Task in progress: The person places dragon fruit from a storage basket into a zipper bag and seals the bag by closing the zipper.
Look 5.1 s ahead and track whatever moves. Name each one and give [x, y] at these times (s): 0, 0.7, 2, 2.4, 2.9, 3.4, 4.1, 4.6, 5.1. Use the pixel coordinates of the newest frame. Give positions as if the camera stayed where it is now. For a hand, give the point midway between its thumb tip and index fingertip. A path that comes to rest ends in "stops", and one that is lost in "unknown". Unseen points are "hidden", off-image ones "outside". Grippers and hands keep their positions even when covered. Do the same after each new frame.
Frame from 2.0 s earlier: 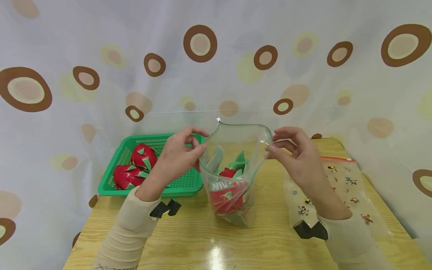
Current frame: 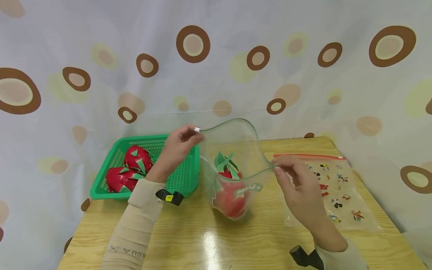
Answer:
left hand: [209, 136] [194, 138] [194, 149] [195, 152] [195, 155] [197, 158] [202, 164] [204, 164] [207, 162]
right hand: [277, 166] [297, 135] [289, 133] [286, 144] [239, 178] [216, 171] [205, 168] stops

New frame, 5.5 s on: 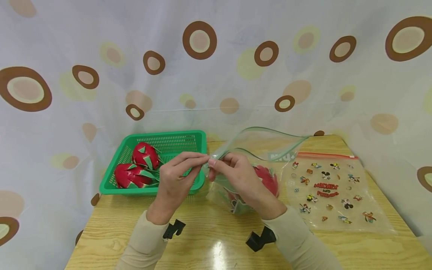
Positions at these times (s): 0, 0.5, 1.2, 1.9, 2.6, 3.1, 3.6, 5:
clear green-zipper bag with dragon fruit: [248, 170] [245, 171] [242, 174] [242, 174] [243, 175] stops
left hand: [212, 160] [209, 160] [203, 160] [199, 161] [199, 163] [197, 163] [195, 163] [230, 177]
right hand: [215, 164] [223, 158] [235, 154] [252, 151] [269, 147] [281, 143] [293, 141] [285, 162]

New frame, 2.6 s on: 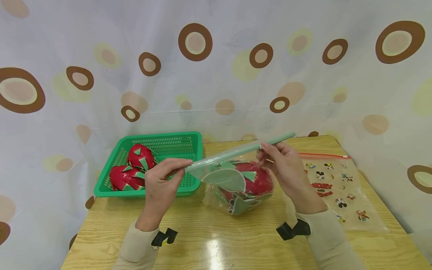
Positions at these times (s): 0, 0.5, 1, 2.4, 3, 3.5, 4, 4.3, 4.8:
clear green-zipper bag with dragon fruit: [239, 175] [239, 175] [240, 175] [240, 178] [234, 169] [234, 165] [237, 170] [241, 171] [239, 166]
left hand: [195, 164] [193, 164] [192, 164] [226, 178] [228, 183] [233, 184] [236, 175] [233, 169] [237, 166]
right hand: [264, 147] [276, 143] [288, 141] [280, 162] [255, 188] [254, 188] [253, 181] [251, 174] [250, 166]

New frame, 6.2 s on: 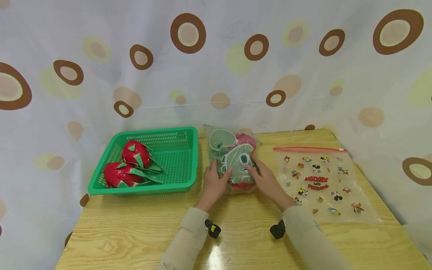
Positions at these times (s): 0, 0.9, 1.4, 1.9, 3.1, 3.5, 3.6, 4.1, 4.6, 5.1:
Mickey bag with red zipper: [321, 184] [321, 184] [321, 184] [319, 184] [316, 189] [319, 180] [321, 178] [326, 185] [336, 176] [333, 170]
left hand: [227, 162] [256, 166] [283, 181] [285, 191] [284, 188] [282, 186] [281, 185] [278, 182] [274, 175] [282, 174]
right hand: [253, 159] [317, 166] [361, 177] [361, 184] [353, 188] [362, 182] [364, 182] [366, 178] [370, 174] [356, 175]

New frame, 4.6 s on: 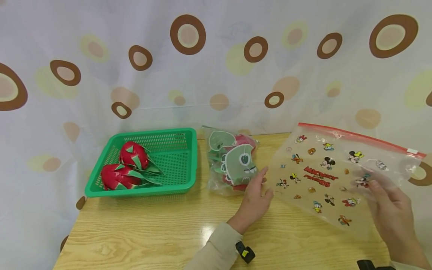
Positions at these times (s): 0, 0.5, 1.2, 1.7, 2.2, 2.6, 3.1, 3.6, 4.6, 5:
Mickey bag with red zipper: [334, 177] [332, 170] [304, 166] [284, 172] [281, 170] [281, 173] [288, 178] [294, 176] [293, 169] [291, 171]
left hand: [273, 176] [281, 175] [291, 163] [284, 156] [283, 164] [290, 175] [296, 173] [279, 170] [262, 158] [254, 159]
right hand: [367, 175] [354, 176] [322, 188] [297, 196] [294, 198] [298, 181] [296, 174] [318, 177] [329, 161] [336, 160]

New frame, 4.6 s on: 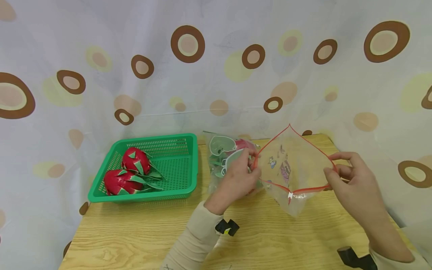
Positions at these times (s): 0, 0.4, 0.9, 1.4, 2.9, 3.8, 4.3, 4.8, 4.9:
Mickey bag with red zipper: [292, 171] [289, 173] [283, 174] [276, 172] stops
red dragon fruit with green leaves: [121, 183] [121, 183] [121, 183] [121, 183] [127, 184] [124, 184] [126, 184] stops
left hand: [262, 161] [253, 163] [252, 162] [249, 157] [137, 156] [128, 171] [141, 171] stops
right hand: [327, 163] [333, 162] [321, 164] [310, 162] stops

